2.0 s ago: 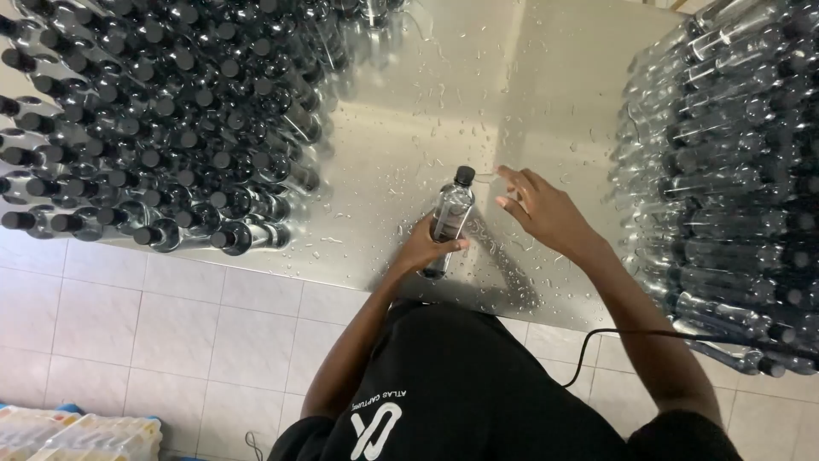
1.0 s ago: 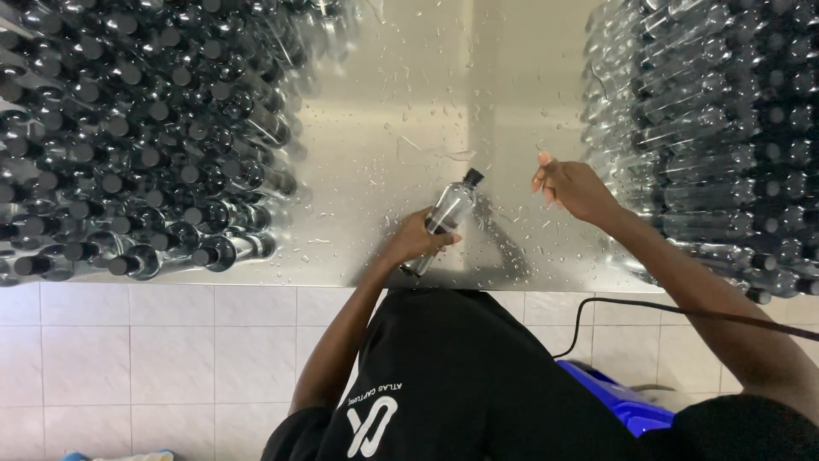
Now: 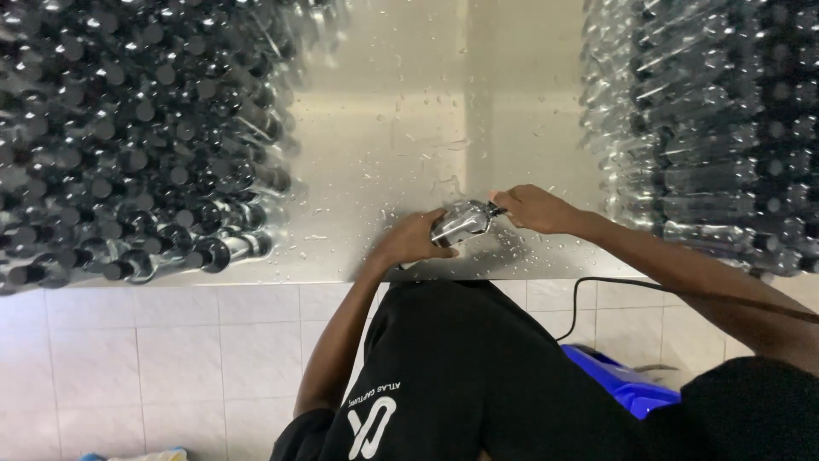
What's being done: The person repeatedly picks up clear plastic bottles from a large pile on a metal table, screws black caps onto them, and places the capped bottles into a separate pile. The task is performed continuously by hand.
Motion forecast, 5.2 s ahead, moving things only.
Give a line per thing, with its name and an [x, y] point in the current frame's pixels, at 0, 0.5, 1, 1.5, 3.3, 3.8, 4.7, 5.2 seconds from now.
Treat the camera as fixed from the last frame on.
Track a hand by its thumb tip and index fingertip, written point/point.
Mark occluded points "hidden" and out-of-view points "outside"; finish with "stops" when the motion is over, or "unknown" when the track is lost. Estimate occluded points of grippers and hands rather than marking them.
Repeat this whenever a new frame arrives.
clear plastic bottle with black cap: [458, 227] [482, 259] [530, 228] [636, 185] hidden hidden hidden hidden
clear plastic bottle with black cap: hidden hidden hidden hidden outside [388, 125] [437, 195] [449, 200]
left hand: [457, 259]/[449, 216] [480, 284]/[493, 284] [541, 219]/[548, 217] [602, 215]/[618, 159] [378, 247]/[357, 229] [408, 179]/[359, 131] [455, 194]/[447, 190] [460, 230]/[455, 203]
right hand: [496, 195]/[515, 227] [533, 245]/[536, 231] [555, 252]/[576, 269] [653, 189]/[663, 180] outside [380, 94]/[390, 76] [509, 176]/[511, 176] [490, 175]/[480, 151]

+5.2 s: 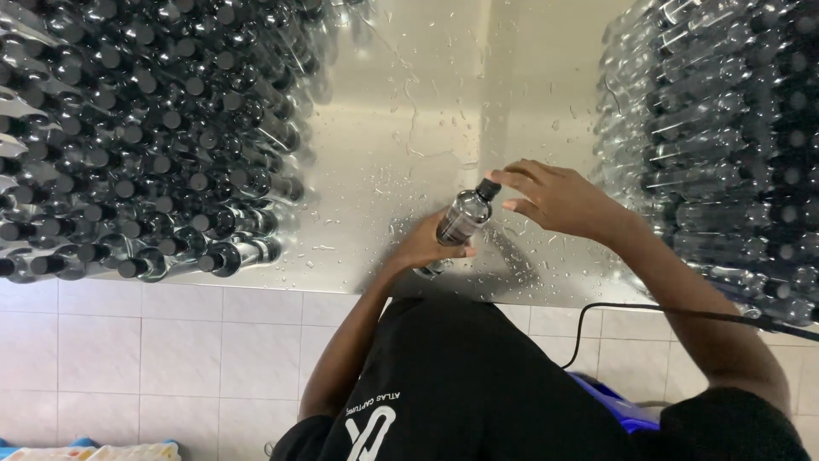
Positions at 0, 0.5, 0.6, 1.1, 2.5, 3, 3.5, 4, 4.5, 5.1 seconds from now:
clear plastic bottle with black cap: [461, 223] [472, 239] [466, 235] [440, 229] [508, 289] [536, 249] [646, 234] [697, 207] hidden hidden
left hand: [470, 253]/[467, 226] [474, 269]/[466, 233] [471, 258]/[463, 231] [454, 246]/[450, 232] [506, 306]/[516, 312] [541, 247]/[551, 244] [601, 259]/[626, 211] [503, 262]/[500, 224] [422, 219]/[420, 200] [345, 252]/[351, 233]
right hand: [504, 202]/[495, 177] [509, 203]/[535, 234] [522, 187]/[544, 229] [510, 208]/[513, 194] [559, 294]/[567, 273] [564, 274]/[576, 291] [664, 240]/[675, 231] [717, 207]/[736, 203] [637, 156]/[646, 146] [258, 17]/outside

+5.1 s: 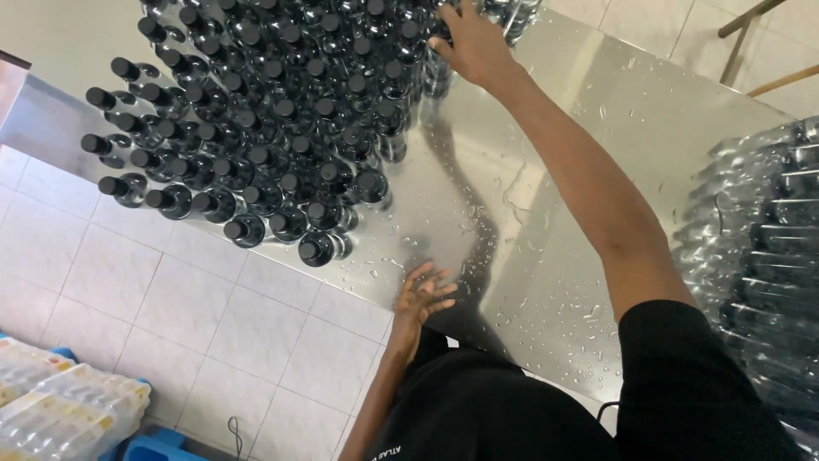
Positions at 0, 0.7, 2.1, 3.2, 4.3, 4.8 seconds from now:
clear plastic bottle with black cap: [438, 61] [520, 241] [525, 282] [490, 278] [582, 387] [599, 352]
left hand: [430, 284]/[434, 264] [535, 278]/[520, 229] [522, 316]/[525, 287] [501, 298]/[499, 290] [571, 403]/[582, 418] [605, 352]/[616, 349]
right hand: [432, 40]/[441, 12] [534, 205]/[539, 192] [583, 281]/[581, 250] [579, 308]/[583, 304] [638, 407]/[638, 383] [635, 372]/[645, 395]

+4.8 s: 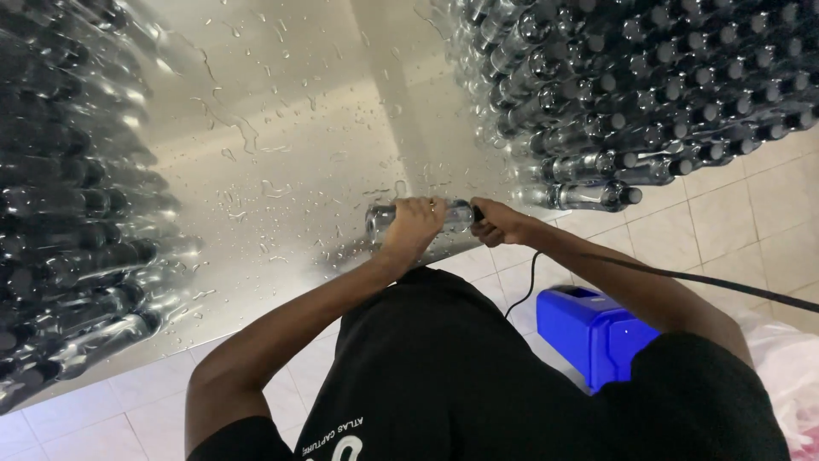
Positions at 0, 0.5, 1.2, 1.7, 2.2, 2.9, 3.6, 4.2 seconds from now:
clear plastic bottle with black cap: [422, 218] [497, 191] [540, 139] hidden hidden hidden hidden hidden
clear plastic bottle with black cap: hidden hidden hidden hidden hidden [288, 203] [326, 214] [346, 231]
left hand: [426, 214]/[429, 206] [472, 216]/[478, 168] [373, 247]/[360, 214] [294, 253]/[272, 227] [249, 262]/[225, 240] [298, 201]/[307, 193] [345, 214]/[343, 203] [356, 260]/[348, 227]
right hand: [463, 209]/[480, 221] [516, 185]/[523, 176] [560, 132]/[582, 123] [199, 67]/[200, 31] unknown

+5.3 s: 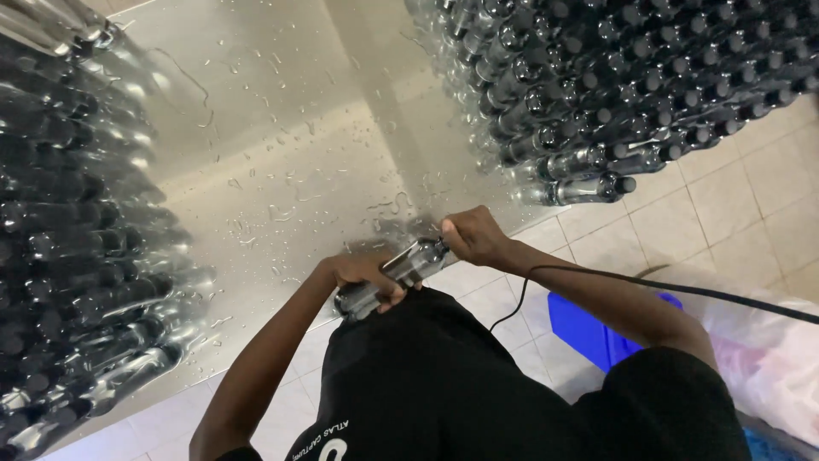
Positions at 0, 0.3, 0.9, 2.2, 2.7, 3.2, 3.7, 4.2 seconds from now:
clear plastic bottle with black cap: [394, 275] [435, 228] [529, 197] hidden hidden hidden hidden hidden
clear plastic bottle with black cap: hidden hidden hidden [55, 38] [43, 23] [226, 198] [328, 220] [350, 223]
left hand: [406, 299]/[405, 292] [438, 222]/[444, 215] [490, 236]/[494, 184] [291, 290]/[272, 268] [276, 284]/[258, 265] [276, 220]/[220, 175] [342, 217]/[344, 213] [371, 231]/[366, 220]
right hand: [447, 227]/[454, 244] [468, 229]/[488, 244] [542, 196]/[557, 188] unknown

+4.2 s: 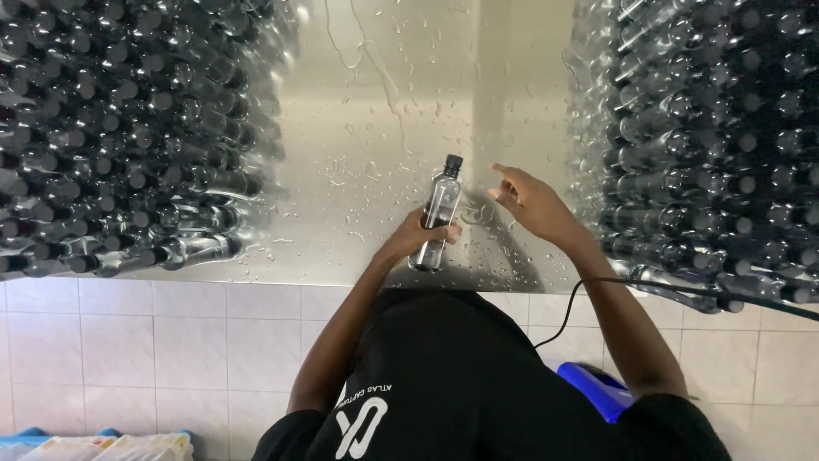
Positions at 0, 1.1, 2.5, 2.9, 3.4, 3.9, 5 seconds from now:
clear plastic bottle with black cap: [438, 214] [447, 269] [620, 294] [666, 291] hidden hidden hidden
clear plastic bottle with black cap: [217, 180] [217, 180] [217, 180] [217, 180] [217, 180] [217, 180] [381, 213]
left hand: [455, 230]/[452, 217] [454, 295]/[456, 281] [572, 303]/[590, 258] [465, 267]/[461, 231] [408, 253]/[413, 226] [320, 246]/[306, 230] [397, 211]/[397, 208]
right hand: [491, 188]/[493, 169] [503, 251]/[509, 266] [633, 306]/[655, 307] [665, 291]/[687, 293] [618, 259]/[596, 238] [215, 188]/[214, 151] [434, 179]/[440, 180]

